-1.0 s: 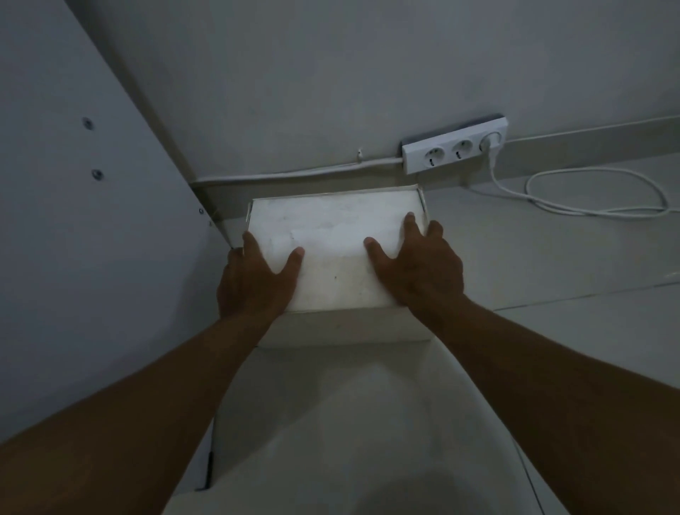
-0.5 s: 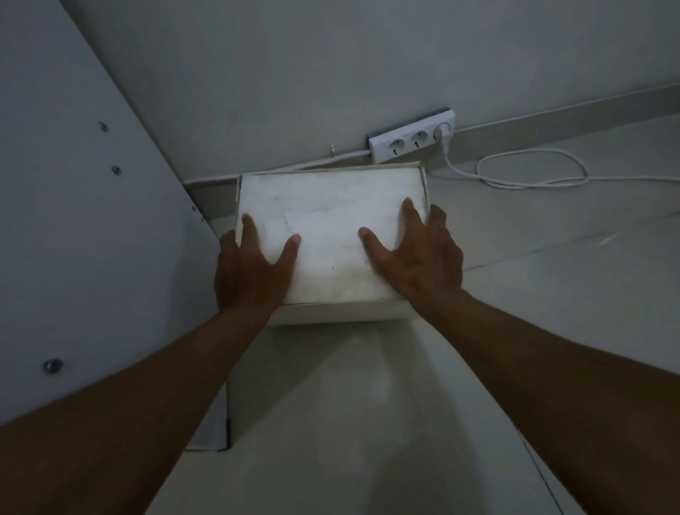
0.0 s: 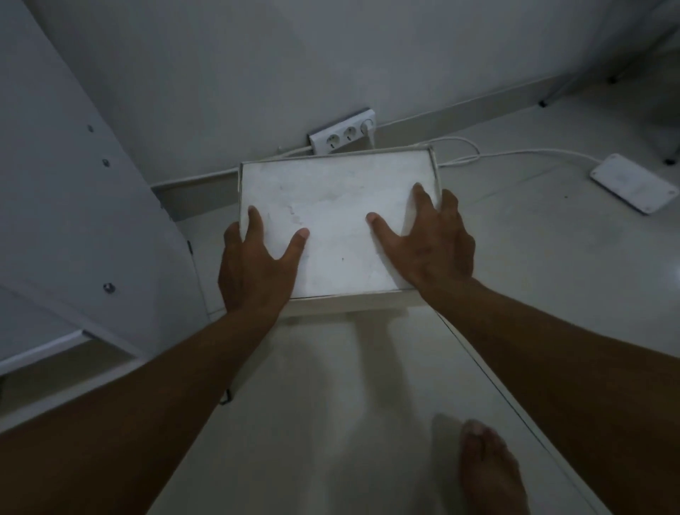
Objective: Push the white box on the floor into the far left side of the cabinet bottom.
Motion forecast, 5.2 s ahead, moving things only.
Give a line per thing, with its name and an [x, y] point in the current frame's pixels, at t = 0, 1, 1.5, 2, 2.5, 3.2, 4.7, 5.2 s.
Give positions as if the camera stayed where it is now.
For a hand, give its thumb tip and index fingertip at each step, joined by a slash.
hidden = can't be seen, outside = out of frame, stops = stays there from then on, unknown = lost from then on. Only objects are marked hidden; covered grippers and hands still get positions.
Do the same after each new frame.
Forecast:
white box: [340, 226] outside outside hidden hidden hidden outside outside
left hand: [302, 227]/[246, 203] outside/[101, 495] unknown
right hand: [374, 213]/[421, 182] outside/[484, 437] unknown

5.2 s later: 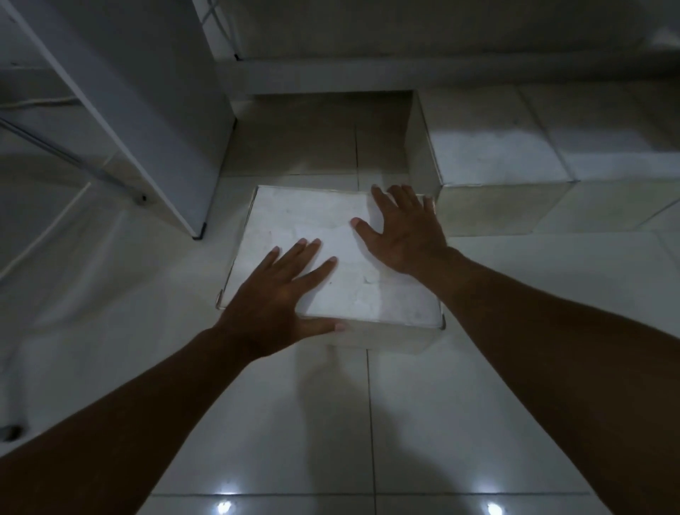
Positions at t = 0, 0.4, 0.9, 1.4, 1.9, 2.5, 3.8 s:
white box: [338, 257] [338, 244] [342, 220] [342, 217] [330, 236] [358, 222] [378, 146]
left hand: [341, 326]/[329, 254] [355, 305]/[336, 242] [326, 252]/[314, 211] [318, 225]/[276, 178] [311, 251]/[245, 220] [367, 307]/[348, 234] [402, 191]/[358, 147]
right hand: [356, 219]/[377, 186] [352, 240]/[366, 202] [370, 274]/[355, 244] [375, 265]/[356, 234] [309, 350]/[337, 276] [391, 309]/[392, 240] [411, 198]/[461, 157]

